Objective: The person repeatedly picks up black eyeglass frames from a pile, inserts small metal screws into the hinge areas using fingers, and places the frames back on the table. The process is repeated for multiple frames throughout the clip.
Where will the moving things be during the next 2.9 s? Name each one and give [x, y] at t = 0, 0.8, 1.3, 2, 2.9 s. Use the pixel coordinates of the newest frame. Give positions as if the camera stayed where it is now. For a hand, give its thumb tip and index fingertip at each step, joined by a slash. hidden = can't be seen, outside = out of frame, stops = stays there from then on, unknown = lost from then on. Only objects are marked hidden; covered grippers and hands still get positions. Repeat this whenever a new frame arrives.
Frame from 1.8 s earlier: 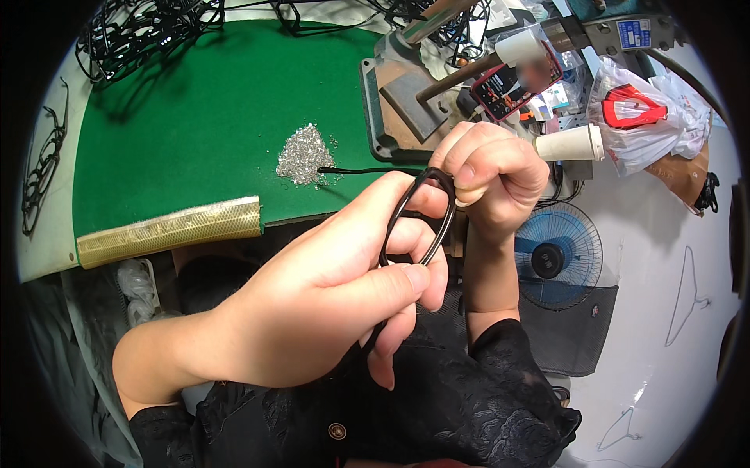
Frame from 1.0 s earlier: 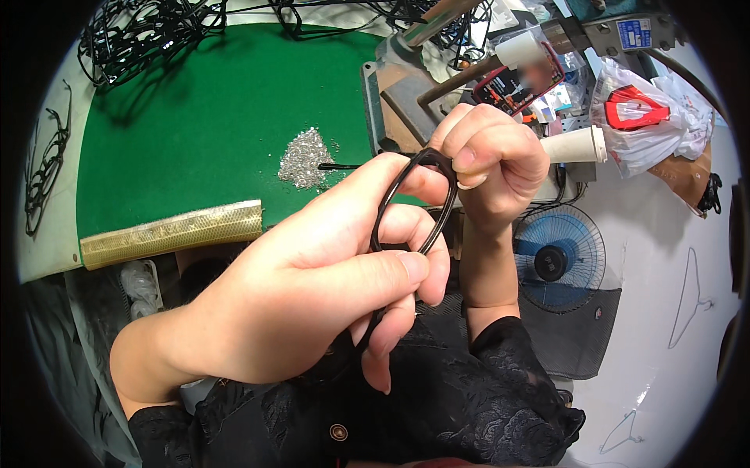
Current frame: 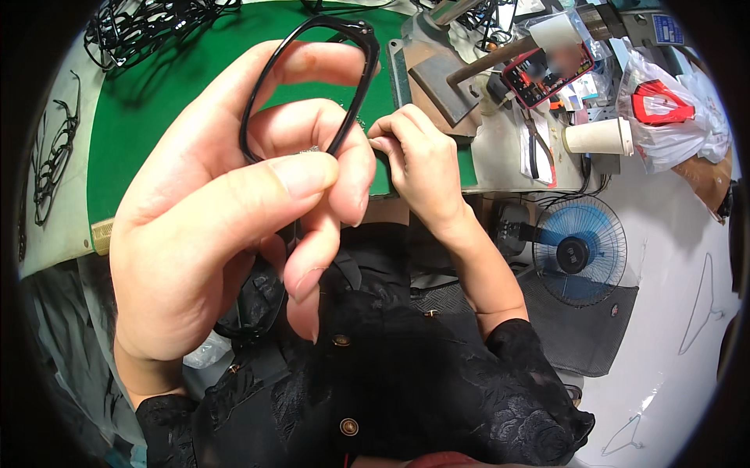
black eyeglass frame: [293, 170] [367, 193] [300, 160] [410, 216] [422, 222]
left hand: [324, 152]/[331, 88] [408, 190]/[414, 118] [326, 145]/[355, 71] [441, 220]/[449, 154] [451, 227]/[463, 163]
right hand: [378, 140]/[384, 136] [382, 134]/[389, 130] [384, 137]/[388, 135] [489, 119]/[473, 117] [503, 140]/[487, 121]

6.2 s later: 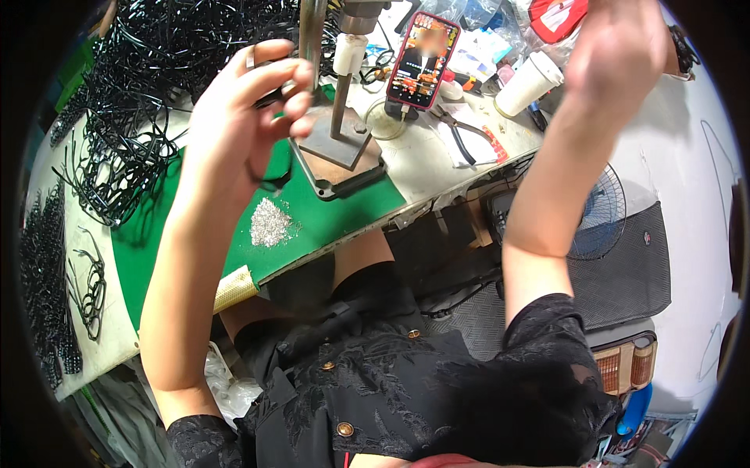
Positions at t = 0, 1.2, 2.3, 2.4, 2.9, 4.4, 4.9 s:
black eyeglass frame: [272, 129] [148, 305] [184, 267] [182, 266] [283, 242] [313, 249] [308, 251]
left hand: [286, 68]/[287, 53] [106, 292]/[128, 262] [180, 267]/[186, 214] [178, 266]/[186, 213] [282, 270]/[294, 214] [319, 293]/[338, 238] [310, 280]/[331, 231]

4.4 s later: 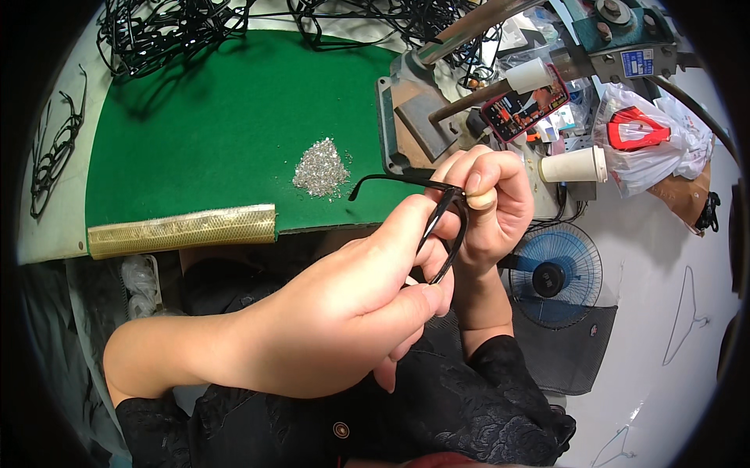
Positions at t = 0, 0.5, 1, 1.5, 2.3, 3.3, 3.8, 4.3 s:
black eyeglass frame: [434, 240] [427, 240] [434, 238] [394, 229] [314, 183] [343, 188] [355, 194] [405, 235]
left hand: [443, 298]/[454, 238] [437, 280]/[450, 227] [432, 280]/[445, 234] [422, 245]/[419, 187] [388, 170]/[368, 110] [393, 184]/[377, 129] [398, 184]/[394, 127] [441, 246]/[441, 197]
right hand: [472, 184]/[466, 183] [466, 180]/[461, 181] [461, 180]/[473, 174] [466, 149]/[455, 147] unknown

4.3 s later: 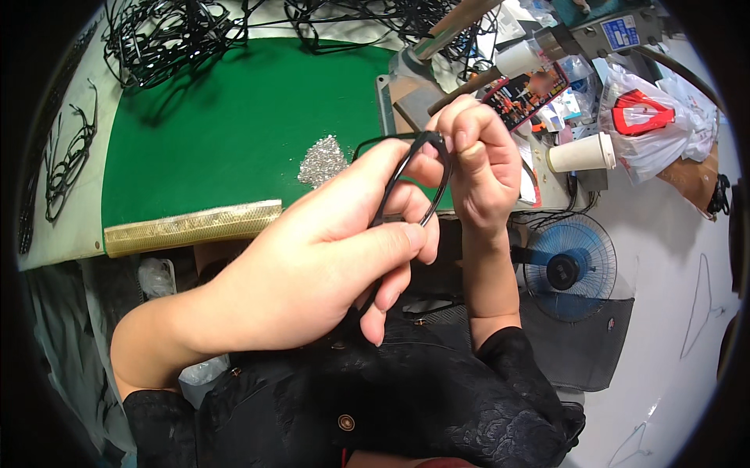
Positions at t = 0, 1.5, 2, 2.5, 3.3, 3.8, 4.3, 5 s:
black eyeglass frame: [398, 216] [492, 100] [515, 102] [516, 114] [512, 95] [500, 82] [390, 137] [92, 224]
press lever with red knob: [684, 73] [684, 73] [684, 73] [684, 73] [663, 130] hidden hidden hidden
left hand: [431, 223]/[435, 181] [537, 56]/[529, 59] [546, 75]/[545, 90] [556, 87]/[550, 98] [547, 96]/[536, 98] [523, 82]/[512, 79] [359, 171]/[371, 144] [97, 246]/[89, 220]
right hand: [475, 146]/[454, 144] [506, 156]/[497, 156] [528, 155]/[517, 153] [669, 125]/[660, 117] [712, 204]/[674, 204] [712, 159]/[710, 125] [420, 129]/[416, 124] [371, 163]/[365, 167]

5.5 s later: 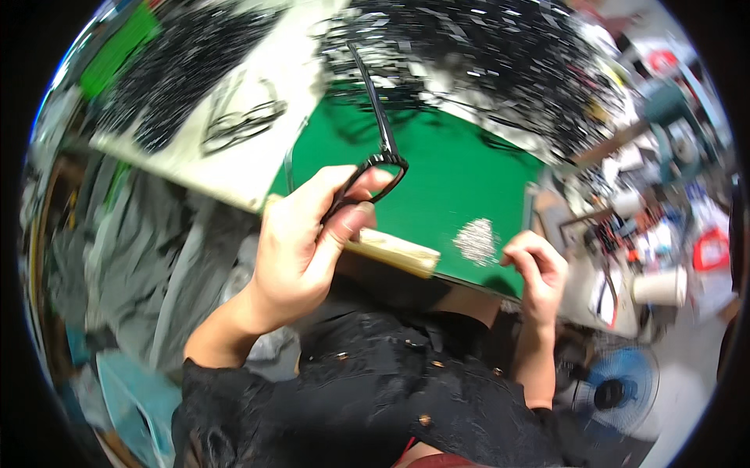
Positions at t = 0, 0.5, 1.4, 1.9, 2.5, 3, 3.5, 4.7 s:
black eyeglass frame: [349, 187] [593, 227] [614, 245] [616, 227] [554, 230] [234, 215] [186, 204] hidden
press lever with red knob: hidden hidden [727, 251] [713, 265] hidden hidden hidden hidden
left hand: [361, 211]/[380, 172] [627, 195]/[625, 196] [636, 225]/[633, 225] [638, 230]/[632, 229] [596, 195]/[590, 194] [211, 188]/[226, 174] [150, 175]/[152, 155] [443, 73]/[435, 54]
right hand: [512, 251]/[507, 253] [579, 280]/[570, 279] unknown

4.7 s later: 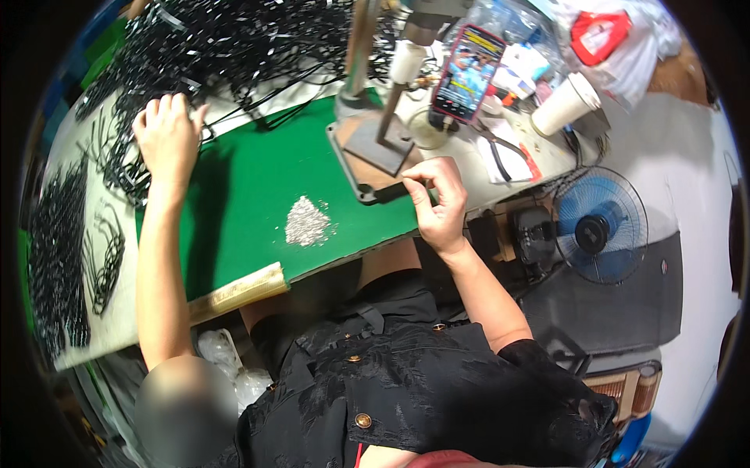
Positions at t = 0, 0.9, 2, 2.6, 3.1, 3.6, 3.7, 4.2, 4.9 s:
black eyeglass frame: hidden [195, 244] [230, 234] [244, 232] [237, 237] [234, 224] [239, 221] [252, 218] [257, 225]
left hand: [197, 109]/[182, 100] [210, 238]/[187, 177] [245, 246]/[228, 201] [255, 253]/[245, 209] [251, 249]/[241, 207] [248, 226]/[237, 173] [252, 224]/[242, 167] [268, 220]/[257, 164] [269, 239]/[260, 188]
right hand: [411, 180]/[415, 176] [353, 264]/[339, 236] [351, 242]/[353, 229] [357, 230]/[357, 225] [346, 233]/[354, 227] [343, 233]/[350, 225] stops

